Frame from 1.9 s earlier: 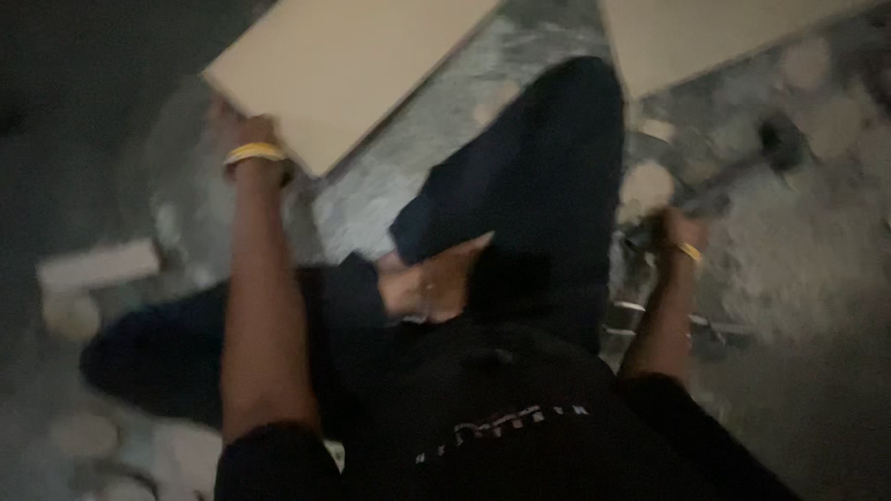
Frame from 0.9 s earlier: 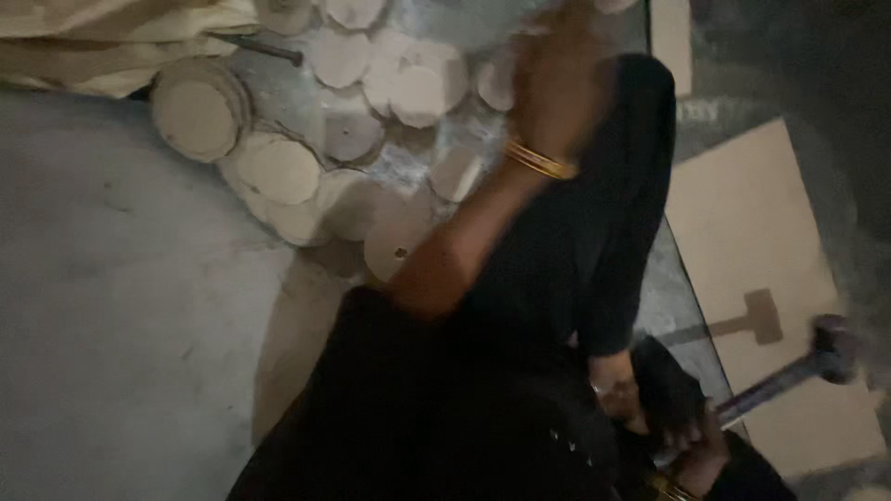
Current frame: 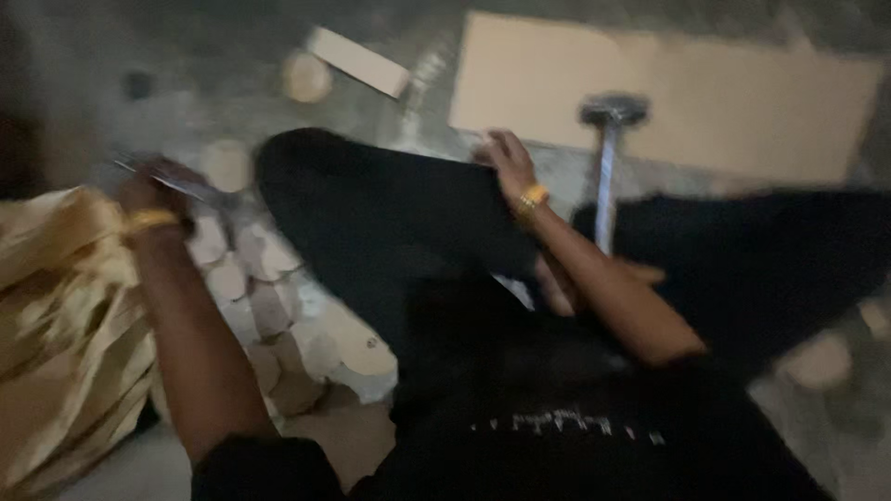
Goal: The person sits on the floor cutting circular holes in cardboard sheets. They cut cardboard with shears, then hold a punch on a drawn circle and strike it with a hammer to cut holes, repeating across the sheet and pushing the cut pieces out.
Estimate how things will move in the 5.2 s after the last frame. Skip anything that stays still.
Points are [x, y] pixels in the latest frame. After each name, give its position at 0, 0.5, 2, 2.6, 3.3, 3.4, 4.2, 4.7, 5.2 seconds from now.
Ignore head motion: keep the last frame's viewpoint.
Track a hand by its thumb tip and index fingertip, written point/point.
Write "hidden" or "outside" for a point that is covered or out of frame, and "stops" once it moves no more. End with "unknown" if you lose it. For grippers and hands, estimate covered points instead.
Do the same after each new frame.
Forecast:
steel hammer: [608, 170] [608, 170] [616, 73] outside [622, 177] [621, 179] [746, 20] [616, 180] [614, 163]
metal chisel punch: [164, 181] [426, 38] [506, 46] [536, 49] [484, 48] [482, 43] [531, 40] [496, 45] [527, 25]
left hand: [151, 145]/[161, 155] [399, 10]/[410, 13] [519, 69]/[511, 55] [551, 67]/[543, 44] [493, 47]/[494, 50] [490, 46]/[495, 43] [531, 58]/[537, 28] [495, 35]/[493, 36] [532, 45]/[539, 34]
right hand: [482, 131]/[478, 133] [476, 148]/[475, 184] [585, 132]/[589, 132] outside [606, 208]/[614, 207] [606, 208]/[613, 208] [684, 15]/outside [593, 207]/[603, 210] [596, 195]/[606, 197]

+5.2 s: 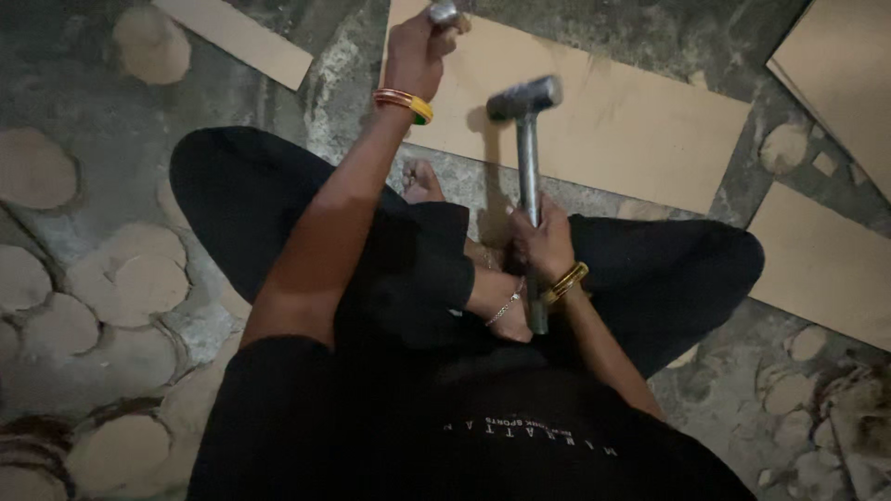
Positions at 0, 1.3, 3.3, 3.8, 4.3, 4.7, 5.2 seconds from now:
steel hammer: [529, 174] [534, 179] [636, 128] [536, 216] [544, 201] [808, 142] [571, 182]
metal chisel punch: [444, 17] [452, 31] [506, 41] [495, 51] [484, 60] [510, 50] [490, 45]
left hand: [444, 30]/[453, 19] [465, 17]/[472, 18] [540, 39]/[532, 26] unknown
right hand: [513, 207]/[521, 208] [517, 213]/[526, 216] [561, 135]/[575, 147] [521, 239]/[527, 250] [528, 226]/[536, 230] [802, 154]/[816, 138] [548, 221]/[553, 230]

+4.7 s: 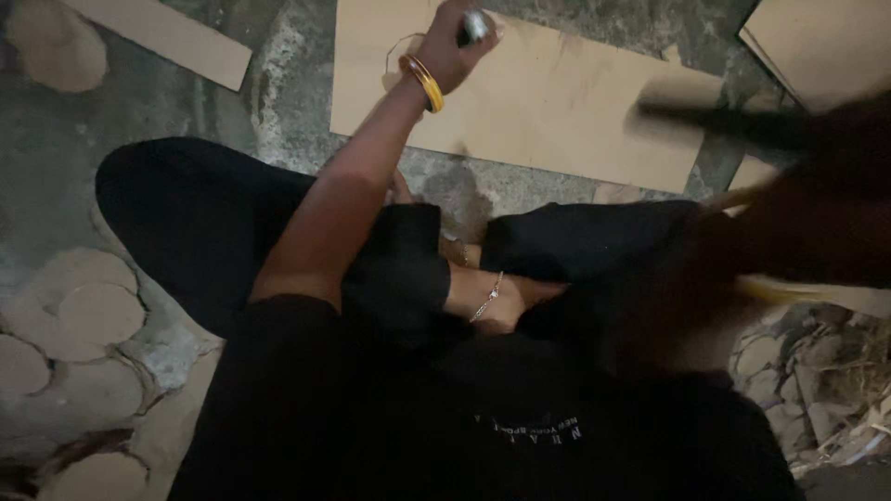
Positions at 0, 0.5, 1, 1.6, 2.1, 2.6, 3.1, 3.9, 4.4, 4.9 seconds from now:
steel hammer: [787, 132] [544, 171] [516, 196] [607, 140] [526, 200] [737, 199] [549, 177] [596, 145] [528, 167] [509, 201]
metal chisel punch: [472, 28] [450, 22] [464, 40] [482, 62] [437, 70] [470, 79] [484, 71] [458, 76] [467, 84] [329, 69]
right hand: [781, 147]/[795, 128] [522, 212]/[528, 222] [499, 221]/[506, 229] [565, 179]/[579, 174] [507, 223]/[515, 237] [740, 188]/[729, 181] [529, 221]/[534, 240] [570, 206]/[570, 203] [529, 220]/[544, 198] [498, 224]/[502, 238]

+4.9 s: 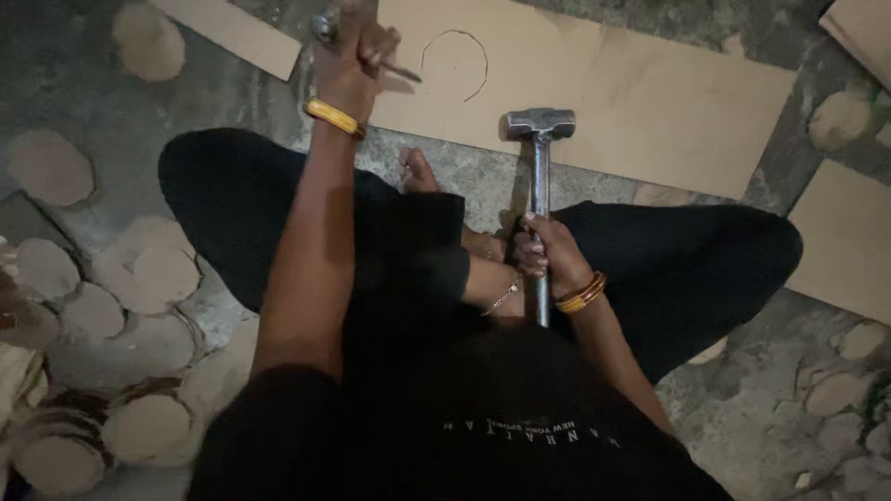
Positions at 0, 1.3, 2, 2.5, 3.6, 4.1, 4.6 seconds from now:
steel hammer: [540, 192] [768, 138] [556, 191] outside [548, 168] outside [659, 194]
metal chisel punch: [368, 53] [430, 46] [405, 58] [433, 71] [417, 70] [516, 66] [567, 108]
left hand: [350, 4]/[360, 47] [493, 41]/[475, 56] [437, 19]/[435, 27] [482, 38]/[463, 71] [463, 26]/[445, 49] [557, 28]/[545, 45] [578, 16]/[560, 45]
right hand: [527, 216]/[530, 230] [618, 111]/[641, 92] [535, 220]/[545, 224] [847, 107]/[871, 75] [540, 209]/[548, 223] [687, 123]/[704, 108] [635, 223]/[644, 245]

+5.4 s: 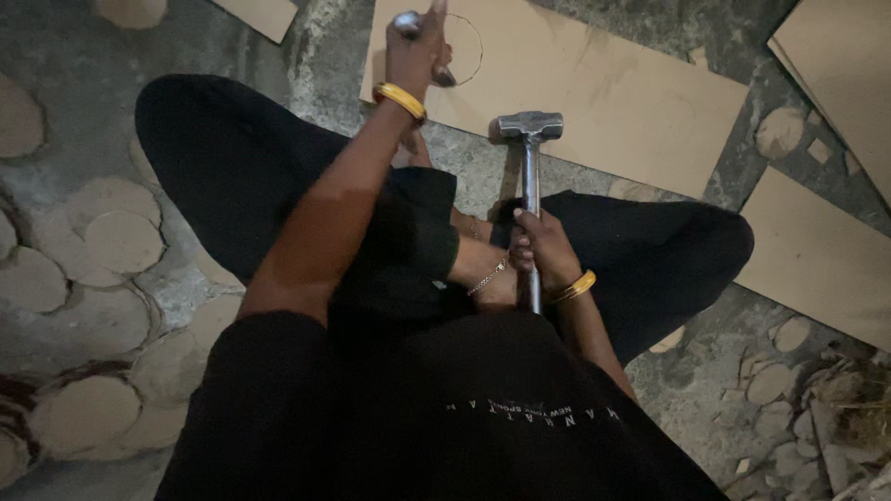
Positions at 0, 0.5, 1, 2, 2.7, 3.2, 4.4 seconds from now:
long rectangular cardboard sheet: [554, 92] [554, 92] [554, 92] [561, 96] [528, 93] [545, 111] [545, 111]
steel hammer: [530, 192] [808, 125] [565, 189] [559, 214] [599, 286] [547, 232] [547, 218]
metal chisel punch: [420, 42] [443, 57] [397, 23] [334, 151] [334, 151] [464, 96] [554, 156]
left hand: [445, 2]/[434, 36] [493, 40]/[471, 75] outside/[440, 15] [433, 30]/outside [381, 68]/[333, 23] [438, 41]/[437, 39] [499, 118]/[509, 116]
right hand: [516, 212]/[524, 219] [841, 135]/[831, 110] [540, 222]/[546, 241] [539, 233]/[545, 249] [573, 292]/[578, 308] [523, 258]/[533, 265] [524, 245]/[534, 254]

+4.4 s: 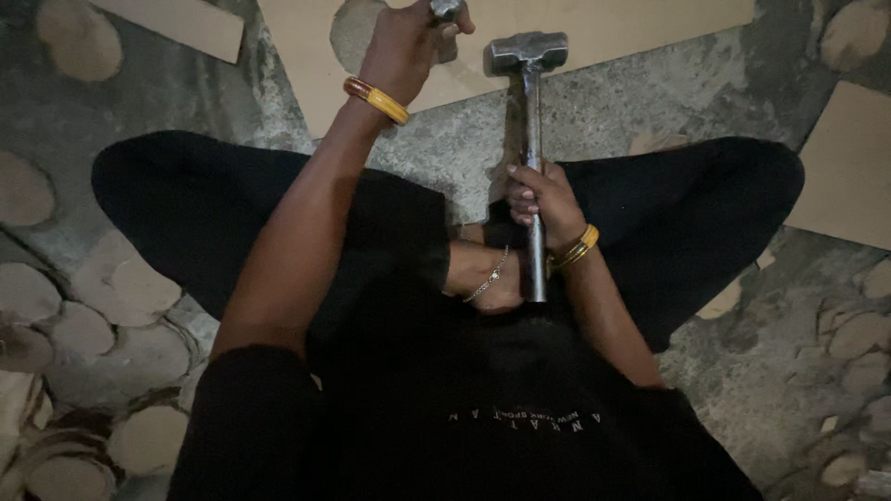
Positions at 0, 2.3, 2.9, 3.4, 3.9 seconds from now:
long rectangular cardboard sheet: [508, 28] [508, 28] [508, 28] [508, 28] outside
steel hammer: [532, 132] [549, 137] outside [563, 159] [543, 144]
metal chisel punch: [445, 22] hidden hidden [359, 83] [329, 97]
right hand: [511, 168]/[524, 176] [531, 152]/[537, 156] [526, 44]/[537, 31] [544, 174]/[554, 189] [524, 164]/[530, 172]

